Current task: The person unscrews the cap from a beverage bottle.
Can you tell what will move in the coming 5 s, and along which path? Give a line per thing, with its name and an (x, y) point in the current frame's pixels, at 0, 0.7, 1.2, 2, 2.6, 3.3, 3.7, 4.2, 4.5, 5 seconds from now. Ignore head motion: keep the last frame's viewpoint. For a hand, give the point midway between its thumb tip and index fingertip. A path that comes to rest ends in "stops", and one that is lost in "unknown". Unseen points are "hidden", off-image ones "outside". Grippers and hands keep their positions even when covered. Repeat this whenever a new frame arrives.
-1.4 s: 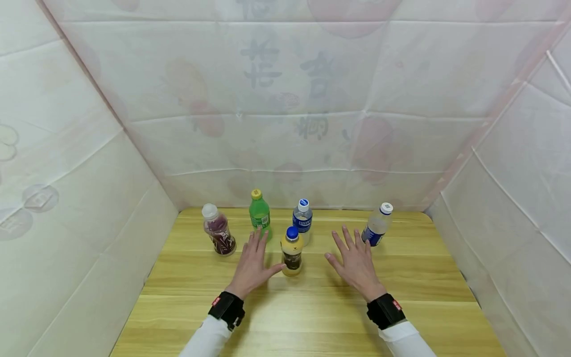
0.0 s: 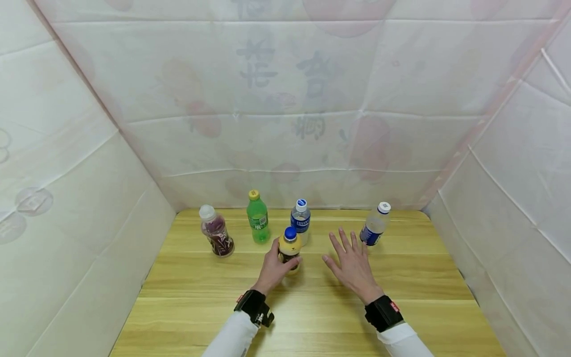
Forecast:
yellow drink bottle with dark label: (289, 252) (282, 253) (281, 255) (284, 257) stops
blue bottle cap: (290, 233) (298, 237) (307, 242) (314, 243) stops
left hand: (290, 249) (284, 251) (287, 254) (290, 257) (291, 263) (292, 266) (292, 266) (291, 264) stops

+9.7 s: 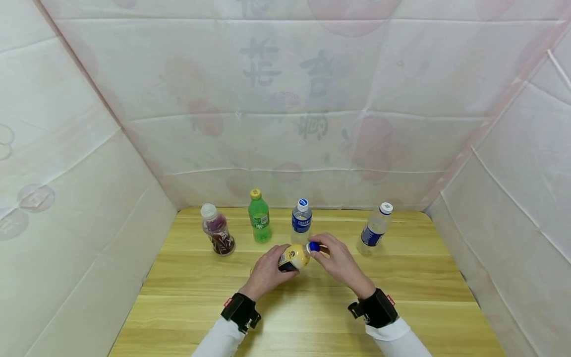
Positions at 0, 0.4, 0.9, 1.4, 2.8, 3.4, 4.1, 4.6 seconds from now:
yellow drink bottle with dark label: (285, 261) (286, 261) (285, 261) (285, 260) (277, 257) (276, 258) (273, 258) (266, 252)
blue bottle cap: (314, 246) (313, 246) (314, 245) (315, 244) (328, 281) (330, 284) stops
left hand: (290, 263) (291, 261) (290, 262) (289, 262) (282, 258) (281, 258) (277, 255) (266, 251)
right hand: (305, 249) (306, 243) (306, 247) (307, 248) (320, 285) (323, 290) (321, 280) (323, 267)

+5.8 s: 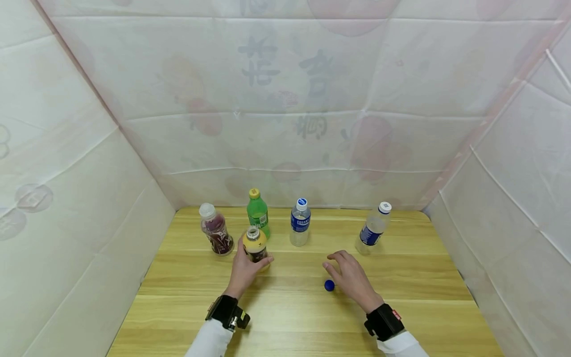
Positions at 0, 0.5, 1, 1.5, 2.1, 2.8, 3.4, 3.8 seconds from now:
clear bottle with bright blue label: (300, 222) (300, 222) (300, 222) (300, 222) (300, 223) (300, 222) (310, 225) (318, 227)
white bottle cap with blue logo: (302, 203) (302, 203) (302, 203) (302, 203) (302, 204) (303, 203) (315, 206) (326, 209)
left hand: (253, 247) (243, 249) (238, 253) (236, 256) (236, 257) (235, 258) (236, 248) (246, 232)
right hand: (323, 264) (323, 257) (316, 239) (306, 223) (300, 212) (295, 212) (306, 215) (315, 218)

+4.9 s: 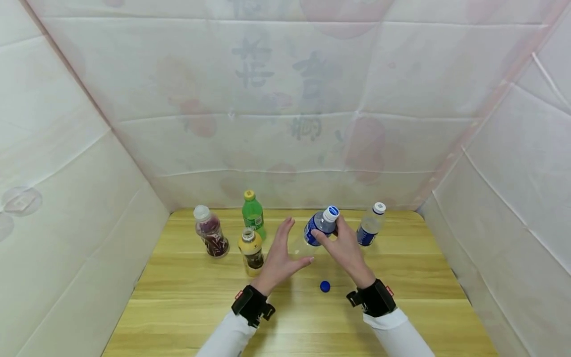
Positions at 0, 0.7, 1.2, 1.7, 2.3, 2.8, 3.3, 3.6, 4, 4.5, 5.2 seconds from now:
clear bottle with bright blue label: (317, 231) (308, 238) (303, 241) (300, 246) (297, 253) stops
white bottle cap with blue logo: (331, 213) (326, 219) (322, 222) (320, 226) (316, 234) (318, 235) (317, 235) (317, 235) (317, 234) (315, 235) (313, 237)
left hand: (299, 240) (301, 243) (302, 245) (299, 249) (295, 257) (294, 260) stops
right hand: (316, 225) (308, 232) (304, 235) (312, 229) (316, 224) (308, 235) stops

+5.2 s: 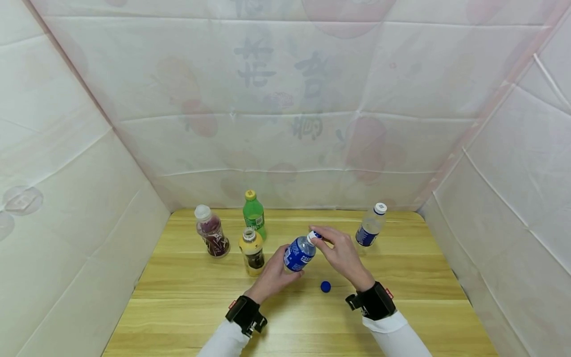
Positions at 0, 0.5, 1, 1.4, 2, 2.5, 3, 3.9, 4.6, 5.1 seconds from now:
right hand: (307, 235) (307, 235) (317, 229) (310, 239) stops

